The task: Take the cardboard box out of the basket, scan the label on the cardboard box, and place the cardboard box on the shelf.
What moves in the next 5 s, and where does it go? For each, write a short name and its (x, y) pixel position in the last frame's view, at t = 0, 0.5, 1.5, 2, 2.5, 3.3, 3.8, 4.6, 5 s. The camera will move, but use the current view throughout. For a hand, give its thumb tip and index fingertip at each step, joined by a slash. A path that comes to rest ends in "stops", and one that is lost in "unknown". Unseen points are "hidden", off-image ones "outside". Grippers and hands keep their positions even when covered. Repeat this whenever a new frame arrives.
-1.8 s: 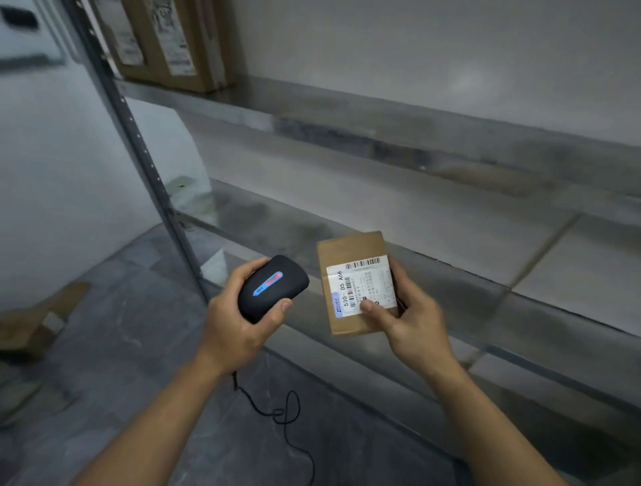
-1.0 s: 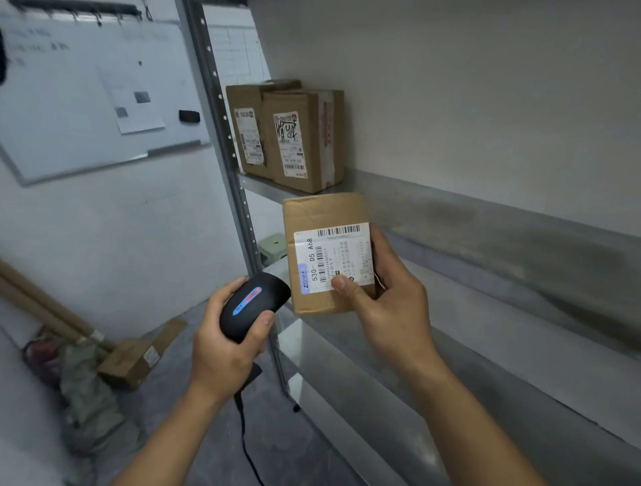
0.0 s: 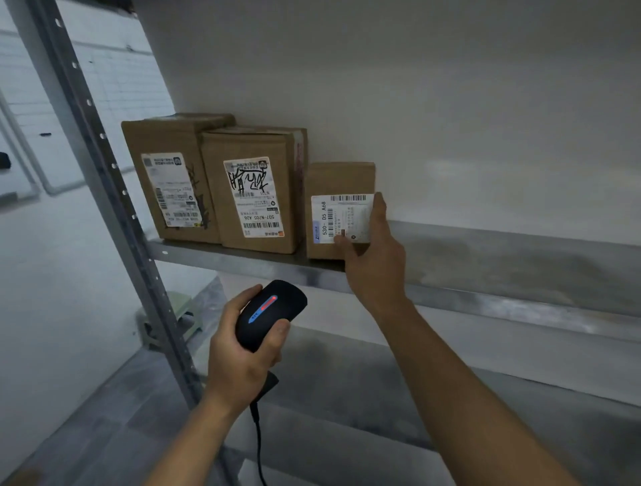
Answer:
black handheld barcode scanner: (269, 313) (288, 313) outside hidden hidden outside outside outside outside
small cardboard box with blue-marked label: (340, 210) (326, 212) stops
left hand: (284, 324)/(262, 290) (299, 324)/(283, 289) outside unknown
right hand: (340, 236)/(381, 193) (351, 245)/(390, 205) outside unknown

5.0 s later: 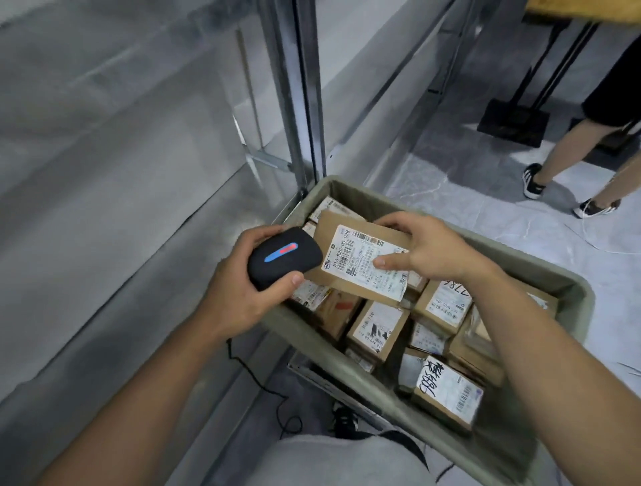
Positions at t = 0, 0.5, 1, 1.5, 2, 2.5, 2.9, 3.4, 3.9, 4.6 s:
black handheld barcode scanner: (283, 257) (71, 480) outside outside outside hidden hidden hidden hidden hidden
cardboard box with 516-K20 label: (363, 259) (236, 354) outside outside outside outside outside hidden hidden hidden
left hand: (300, 280)/(285, 231) outside/(77, 423) outside outside outside unknown
right hand: (375, 266)/(374, 227) (242, 373)/(226, 313) outside outside outside outside outside unknown

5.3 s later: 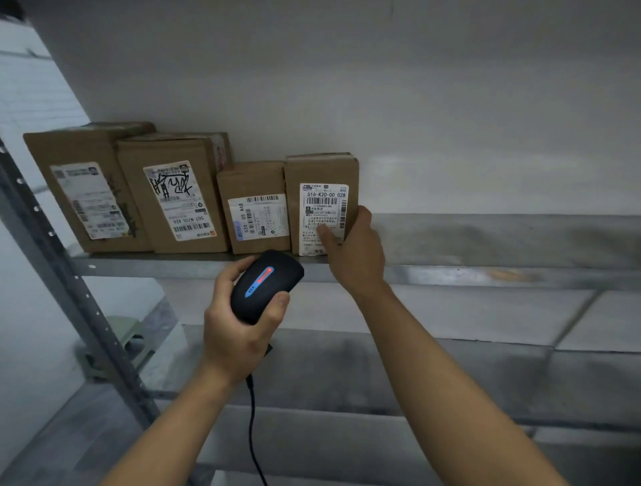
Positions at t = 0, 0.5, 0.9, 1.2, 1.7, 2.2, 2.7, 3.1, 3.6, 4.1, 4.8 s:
black handheld barcode scanner: (266, 286) (285, 290) (357, 309) (483, 345) outside outside outside outside outside outside outside
left hand: (284, 297)/(256, 261) (303, 301)/(275, 265) (374, 325)/(351, 283) (501, 372)/(475, 319) outside outside outside outside outside outside outside
right hand: (317, 223)/(344, 214) (349, 233)/(366, 214) (417, 284)/(426, 262) (572, 370)/(583, 349) outside unknown

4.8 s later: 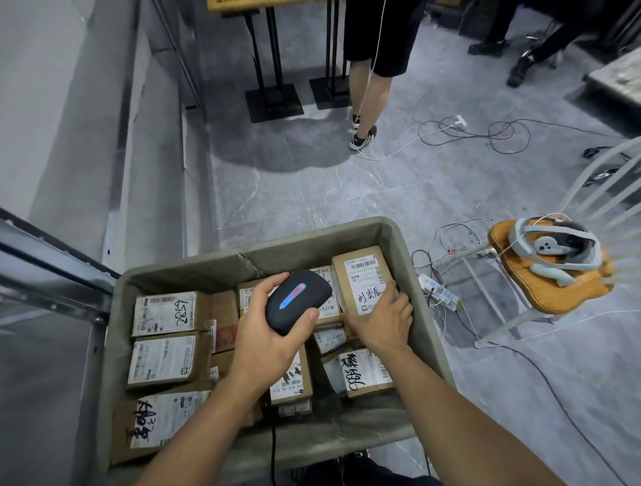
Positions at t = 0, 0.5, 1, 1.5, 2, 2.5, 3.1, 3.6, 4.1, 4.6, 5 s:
black handheld barcode scanner: (296, 300) (257, 338) (225, 434) outside hidden hidden hidden hidden hidden hidden hidden
cardboard box with handwritten name on label: (364, 284) (349, 284) (294, 310) (144, 470) outside hidden hidden hidden hidden hidden hidden
left hand: (316, 314)/(290, 278) (281, 352)/(250, 313) (261, 448)/(206, 399) outside unknown
right hand: (339, 313)/(392, 283) (331, 337)/(396, 274) (298, 388)/(342, 285) outside/(185, 389) outside unknown

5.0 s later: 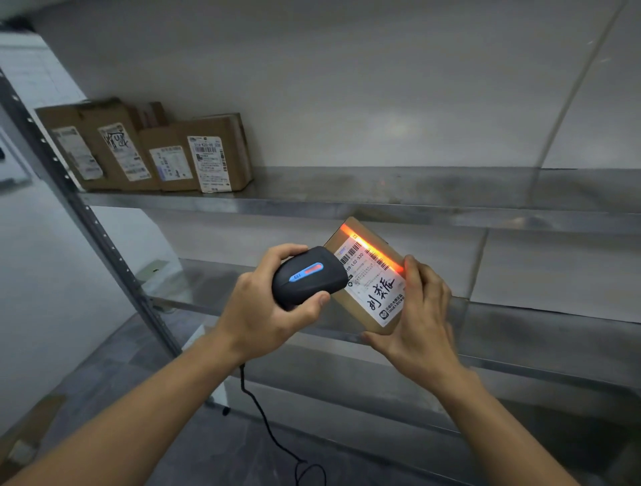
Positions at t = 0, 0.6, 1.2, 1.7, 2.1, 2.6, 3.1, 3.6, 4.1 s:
black handheld barcode scanner: (309, 277) (205, 261) (168, 234) (182, 220) (183, 219) (187, 219) (213, 233) (326, 273) outside
cardboard box with handwritten name on label: (367, 276) (289, 250) (249, 154) (254, 140) (260, 146) (259, 146) (258, 148) (258, 148) hidden
left hand: (324, 302)/(308, 251) (216, 281)/(206, 235) (177, 246)/(168, 211) (191, 231)/(179, 202) (195, 229)/(182, 201) (197, 229)/(184, 201) (221, 244)/(214, 215) (330, 291)/(332, 254) outside
right hand: (361, 335)/(410, 257) (294, 307)/(351, 239) (241, 210)/(315, 158) (238, 182)/(302, 148) (253, 182)/(289, 162) (269, 187)/(289, 167) (293, 209)/(312, 192) (408, 286)/(432, 274) outside

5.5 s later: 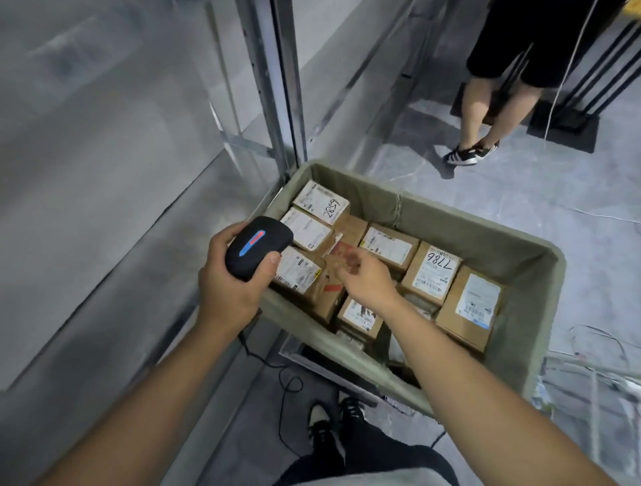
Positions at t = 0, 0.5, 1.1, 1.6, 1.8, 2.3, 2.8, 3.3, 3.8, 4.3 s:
black handheld barcode scanner: (257, 246) (245, 249) (252, 252) (246, 266) (232, 291) (118, 463) outside outside outside hidden
flat cardboard box with black marker scrawl: (295, 271) (287, 270) (285, 273) (291, 268) (292, 268) (239, 332) (122, 459) outside (57, 482) outside
left hand: (275, 257)/(248, 226) (264, 253)/(234, 231) (272, 256)/(239, 237) (267, 272)/(232, 248) (256, 297)/(217, 270) (148, 485)/(100, 422) outside outside outside unknown
right hand: (335, 264)/(345, 251) (297, 266)/(307, 261) (298, 267)/(296, 257) (304, 261)/(304, 247) (308, 259)/(308, 243) (275, 321)/(270, 295) (169, 439)/(157, 396) (106, 470)/(86, 411) (105, 447)/(84, 407) outside

